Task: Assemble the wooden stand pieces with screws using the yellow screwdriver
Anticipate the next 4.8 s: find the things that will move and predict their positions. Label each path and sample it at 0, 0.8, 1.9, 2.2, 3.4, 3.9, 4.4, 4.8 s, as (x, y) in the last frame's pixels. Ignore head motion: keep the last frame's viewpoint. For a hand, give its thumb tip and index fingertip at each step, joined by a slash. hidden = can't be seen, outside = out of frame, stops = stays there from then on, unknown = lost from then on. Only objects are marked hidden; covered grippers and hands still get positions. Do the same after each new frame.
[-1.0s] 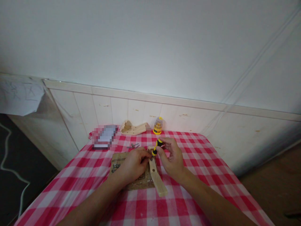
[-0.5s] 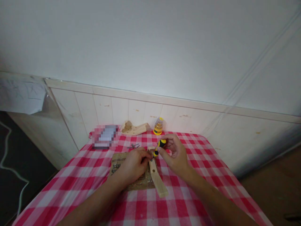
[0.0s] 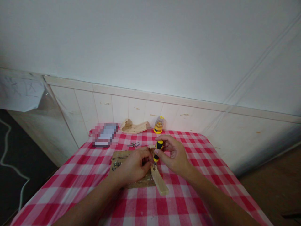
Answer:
yellow and black screwdriver: (158, 151) (159, 159) (161, 149) (159, 145) (158, 145) (157, 147) (157, 147) (160, 151)
left hand: (149, 162)/(153, 165) (151, 166)/(156, 172) (152, 162)/(153, 156) (152, 162)/(153, 158) stops
right hand: (156, 150)/(155, 141) (157, 162)/(156, 157) (156, 149)/(158, 141) (154, 145)/(158, 135) (154, 143)/(158, 137) (156, 146)/(156, 138) (153, 147)/(158, 140) (156, 150)/(160, 142)

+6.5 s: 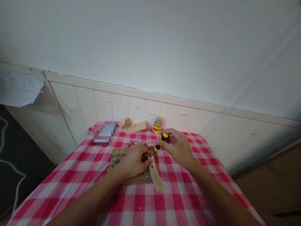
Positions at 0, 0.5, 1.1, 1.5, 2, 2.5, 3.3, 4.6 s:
yellow and black screwdriver: (160, 142) (157, 144) (157, 143) (157, 144) (156, 146) (157, 145) (157, 154) (157, 145)
right hand: (154, 141)/(158, 135) (154, 142)/(152, 134) (158, 141)/(152, 134) (157, 141)/(151, 134) (154, 144)/(150, 136) (155, 142)/(154, 136) (157, 154)/(149, 151) (153, 143)/(153, 136)

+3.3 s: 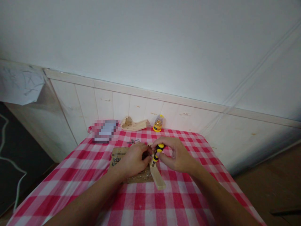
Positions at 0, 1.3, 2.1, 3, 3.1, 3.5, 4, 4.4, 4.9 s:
yellow and black screwdriver: (158, 153) (158, 143) (158, 142) (157, 144) (157, 144) (156, 143) (158, 150) stops
right hand: (158, 153)/(149, 149) (153, 141)/(153, 135) (155, 139)/(153, 131) (153, 143)/(153, 137) (153, 143)/(153, 135) (154, 143)/(151, 136) (156, 148)/(155, 144) (155, 150)/(154, 146) (152, 152)/(159, 147)

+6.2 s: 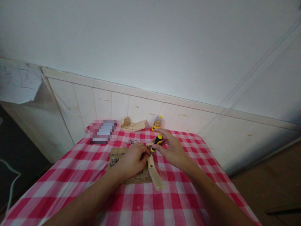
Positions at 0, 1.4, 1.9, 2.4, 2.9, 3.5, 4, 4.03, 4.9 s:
yellow and black screwdriver: (156, 143) (156, 141) (158, 150) (155, 152) (156, 153) (158, 154) (157, 152) (157, 152) (157, 144)
right hand: (153, 144)/(151, 131) (152, 142)/(153, 135) (153, 147)/(154, 141) (152, 151)/(151, 144) (151, 151)/(153, 150) (156, 150)/(153, 150) (152, 147)/(152, 142) (153, 146)/(153, 141) (154, 141)/(155, 134)

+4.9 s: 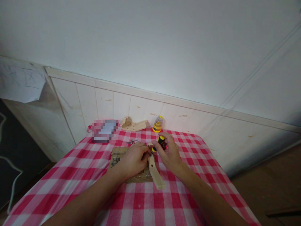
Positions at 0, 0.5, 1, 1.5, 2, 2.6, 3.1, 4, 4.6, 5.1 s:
yellow and black screwdriver: (158, 144) (157, 143) (157, 144) (161, 146) (159, 151) (158, 152) (160, 153) (161, 145) (158, 145) (158, 145)
right hand: (155, 141)/(157, 135) (156, 142)/(156, 133) (154, 143)/(158, 136) (158, 142)/(162, 136) (156, 149)/(158, 143) (156, 151)/(152, 142) (154, 150)/(152, 142) (160, 141)/(160, 134) (157, 146)/(158, 134) (157, 146)/(158, 136)

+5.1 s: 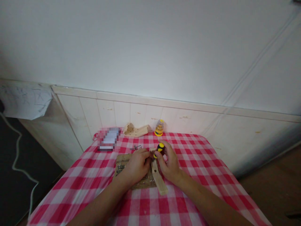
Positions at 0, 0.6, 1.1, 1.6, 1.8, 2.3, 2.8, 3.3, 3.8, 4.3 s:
yellow and black screwdriver: (159, 151) (156, 151) (157, 150) (157, 150) (157, 150) (155, 150) (159, 152) (163, 158) (162, 159) (161, 157)
right hand: (158, 151)/(158, 141) (155, 153)/(155, 140) (155, 151)/(156, 138) (157, 154)/(160, 139) (157, 154)/(159, 139) (154, 154)/(155, 139) (157, 155)/(162, 139) (161, 163)/(165, 148) (161, 163)/(164, 149) (159, 162)/(162, 147)

